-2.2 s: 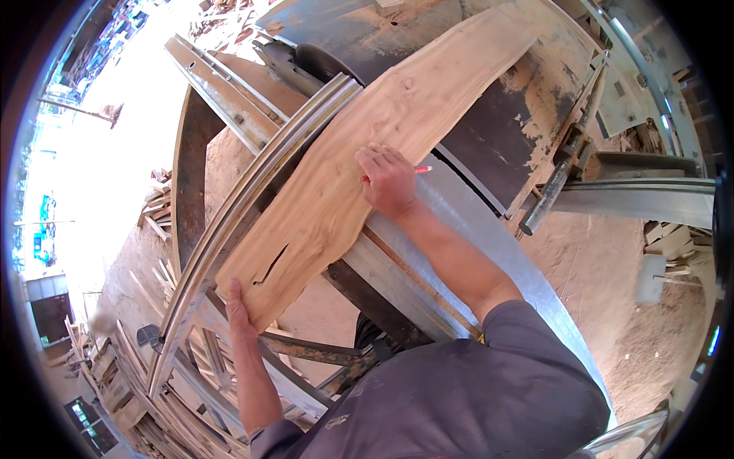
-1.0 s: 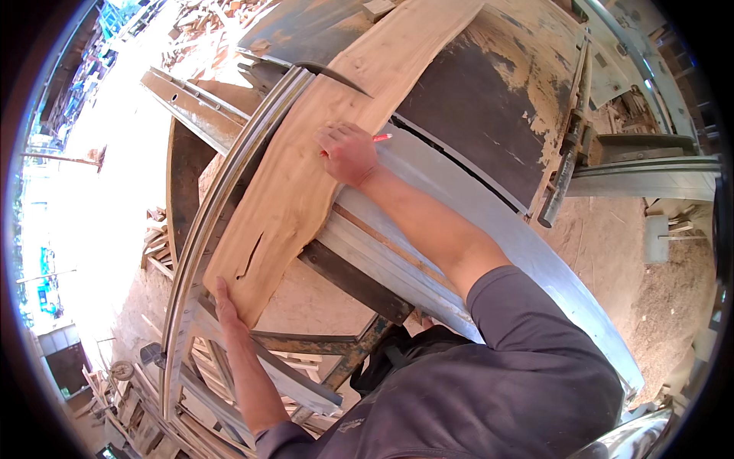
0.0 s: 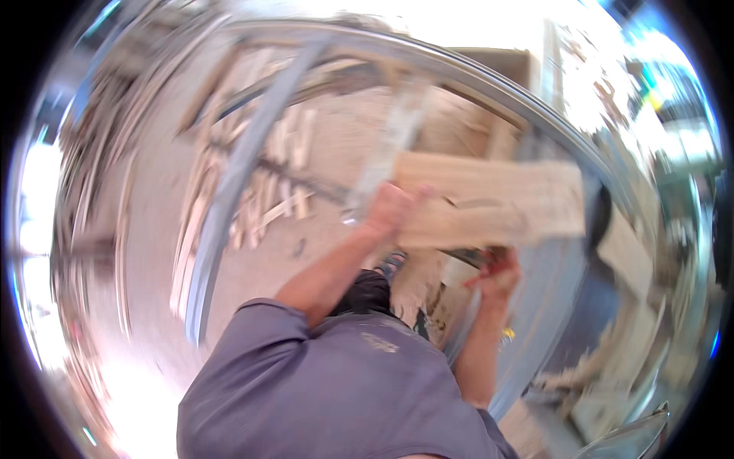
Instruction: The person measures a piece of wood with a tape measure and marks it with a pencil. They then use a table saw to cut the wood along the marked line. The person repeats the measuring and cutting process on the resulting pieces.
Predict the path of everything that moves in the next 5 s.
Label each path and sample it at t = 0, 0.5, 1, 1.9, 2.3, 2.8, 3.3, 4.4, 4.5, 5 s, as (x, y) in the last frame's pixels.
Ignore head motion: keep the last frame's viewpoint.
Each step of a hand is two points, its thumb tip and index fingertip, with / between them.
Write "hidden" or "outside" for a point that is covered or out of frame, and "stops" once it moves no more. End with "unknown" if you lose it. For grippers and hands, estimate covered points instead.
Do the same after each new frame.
cracked wooden board piece: (487, 202) (308, 374) (248, 440) outside outside hidden hidden hidden hidden hidden
red pencil: (475, 279) hidden hidden (236, 454) (239, 444) (244, 430) (368, 425) outside stops
sliding saw table with crosscut frame: (533, 287) (533, 287) (533, 287) (533, 287) (533, 287) (533, 287) (533, 287) (545, 322) (553, 303) (555, 259)
left hand: (431, 190)/(408, 206) (308, 358)/(293, 340) (249, 408)/(257, 404) outside (251, 442)/(249, 436) (243, 418)/(244, 415) (282, 370)/(285, 360) (524, 305)/(537, 294) (528, 303)/(543, 290) (521, 316)/(531, 300)
right hand: (516, 248)/(503, 241) (434, 291)/(418, 274) (329, 355)/(331, 365) (238, 420)/(241, 422) (256, 438)/(258, 436) (264, 416)/(264, 413) (385, 414)/(388, 408) (549, 419)/(553, 415) (582, 379)/(585, 373) (630, 236)/(634, 228)

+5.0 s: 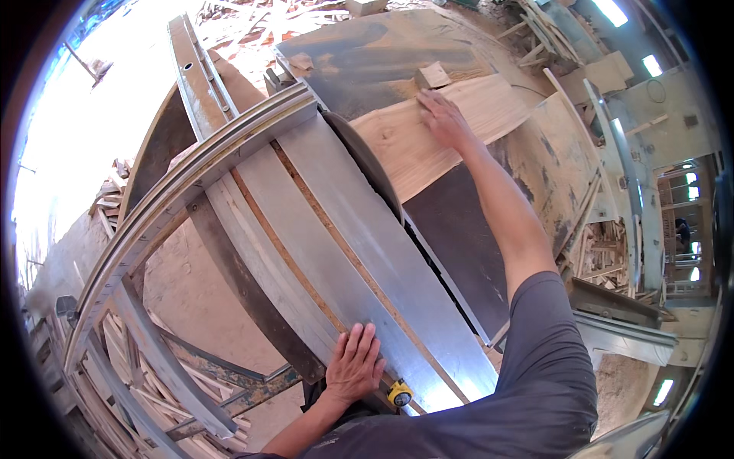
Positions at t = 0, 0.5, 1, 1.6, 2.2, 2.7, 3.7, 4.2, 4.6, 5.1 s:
wide wooden board: (436, 132) (467, 165) (512, 227) (454, 267) (299, 291) (282, 262) (260, 287) (255, 303) (281, 326) (333, 307)
yellow tape measure: (399, 395) (399, 395) (399, 395) (399, 395) (399, 395) (444, 420) hidden hidden (497, 449) (497, 449)
sliding saw table with crosscut frame: (356, 270) (345, 269) (382, 315) (400, 333) stops
left hand: (381, 362)/(375, 340) (374, 365)/(368, 346) (367, 355)/(364, 334) (364, 360)/(350, 334) (197, 319)/(201, 308) (180, 325)/(180, 318) (233, 319)/(218, 312) (215, 304)/(204, 300) (204, 299)/(196, 280) (281, 264)/(255, 244)
right hand: (424, 111)/(420, 95) (453, 138)/(450, 127) (509, 281)/(526, 271) (439, 313)/(433, 309) (358, 408)/(365, 391) (438, 423)/(440, 413) (492, 443)/(500, 436) (419, 296)/(439, 274) (413, 368)/(432, 349) (594, 301)/(596, 288)

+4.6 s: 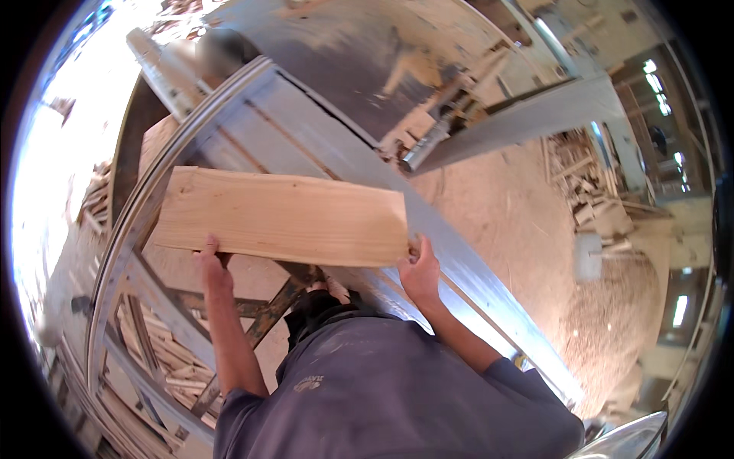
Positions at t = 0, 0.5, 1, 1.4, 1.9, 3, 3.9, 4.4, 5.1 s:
wide wooden board: (284, 218) (327, 209) (324, 204) (313, 197) (319, 199) (328, 199) stops
metal rip fence with blue base: (522, 120) (522, 120) (526, 116) (496, 72) (472, 100) (456, 118) (442, 144) stops
left hand: (216, 234)/(207, 225) (278, 186)/(255, 176) (290, 190)/(267, 177) (283, 185)/(262, 173) (283, 178)/(263, 168) (463, 129)/(464, 124) (447, 158)/(446, 157) (440, 164)/(442, 164) (444, 164)/(447, 162)
right hand: (405, 253)/(418, 235) (548, 165)/(549, 159) (563, 91)/(582, 113) (506, 35)/(538, 39) (492, 137)/(504, 117) (523, 224)/(531, 215) (515, 253)/(526, 242) stops

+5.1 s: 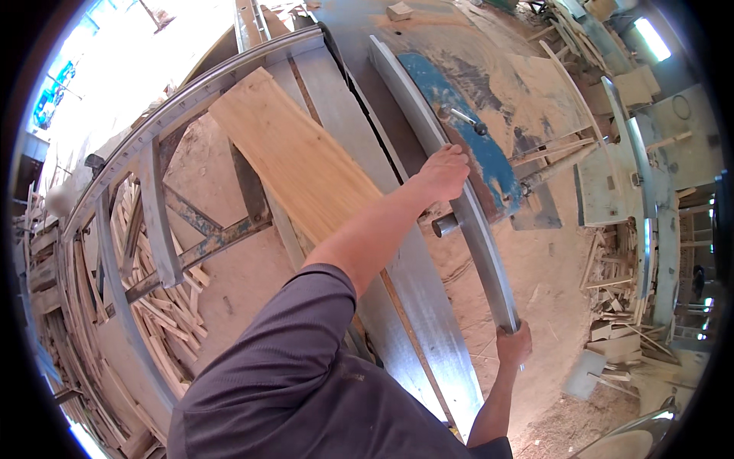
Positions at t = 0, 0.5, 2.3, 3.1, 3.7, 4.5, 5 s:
wide wooden board: (296, 158) (312, 201) (229, 331) (234, 341) (318, 324) (355, 249) (368, 204)
left hand: (451, 183)/(456, 183) (356, 255)/(354, 226) (272, 310)/(293, 305) (268, 314)/(295, 317) (290, 317)/(294, 299) (340, 277)/(314, 250) (359, 250)/(330, 225)
right hand: (500, 331)/(519, 322) (500, 328)/(521, 315) (248, 436)/(240, 426) (264, 438)/(249, 433) (374, 386)/(379, 348) (424, 307)/(427, 284) (440, 249)/(438, 250)

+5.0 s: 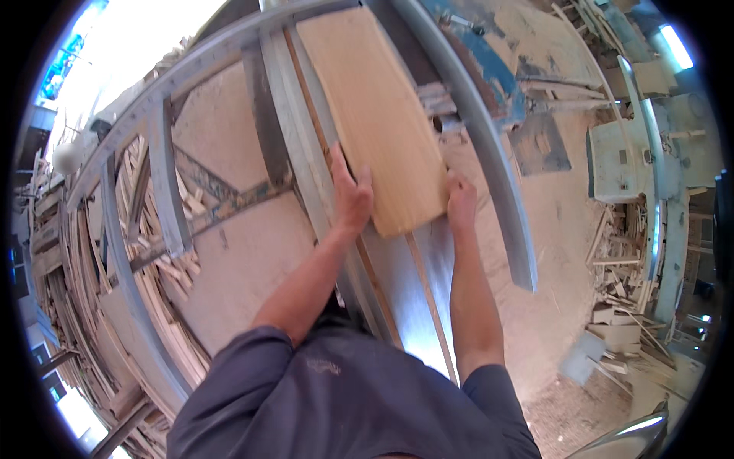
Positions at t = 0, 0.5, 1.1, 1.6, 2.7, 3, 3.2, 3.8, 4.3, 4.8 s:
wide wooden board: (376, 120) (375, 97) (375, 108) (387, 104) (378, 89) (371, 86) (365, 84) (353, 52) (343, 30) (337, 17)
sliding saw table with crosscut frame: (401, 247) (401, 247) (401, 247) (401, 247) (401, 247) (358, 189) (350, 185) (328, 145) (311, 114) (305, 93)
left hand: (366, 166)/(338, 142) (363, 134)/(332, 113) (361, 132)/(328, 112) (360, 128)/(339, 107) (267, 133)/(261, 122) (265, 166)/(263, 181) (264, 162)/(263, 175) (257, 133)/(257, 148) (252, 111)/(251, 128) (251, 93)/(248, 111)
right hand: (449, 174)/(447, 178) (439, 149)/(441, 144) (447, 179)/(445, 178) (375, 170)/(381, 158) (386, 164)/(396, 137) (389, 164)/(395, 138) (388, 159)/(391, 134) (379, 121)/(382, 98) (368, 89)/(371, 71) (362, 67)/(364, 52)

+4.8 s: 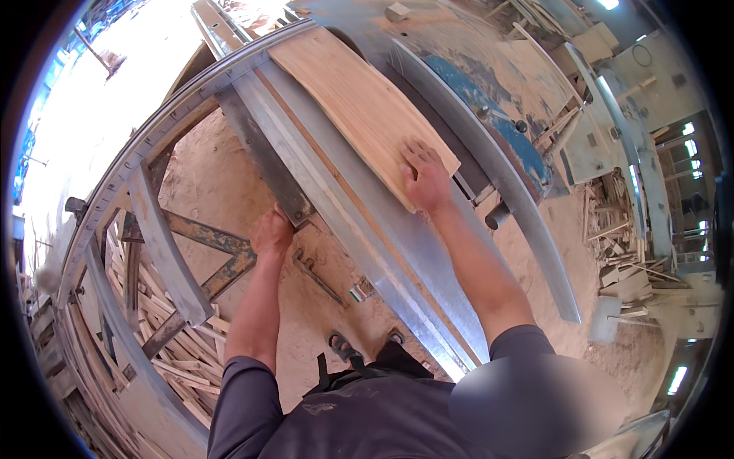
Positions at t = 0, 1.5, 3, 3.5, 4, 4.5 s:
wide wooden board: (365, 109) (316, 63) (269, 40) (266, 39) (264, 44) (261, 55)
sliding saw table with crosscut frame: (367, 212) (344, 165) (326, 106) (317, 105) stops
thin wooden edge strip: hidden hidden (310, 17) (309, 19) outside hidden
left hand: (279, 205)/(277, 222) (240, 135)/(236, 153) (216, 116)/(217, 129) (308, 21)/(317, 12) outside (236, 87)/(235, 100)
right hand: (407, 167)/(404, 149) (343, 94)/(343, 82) (268, 87)/(273, 75) (270, 80)/(270, 69) (274, 83)/(279, 67) (277, 108)/(303, 93)

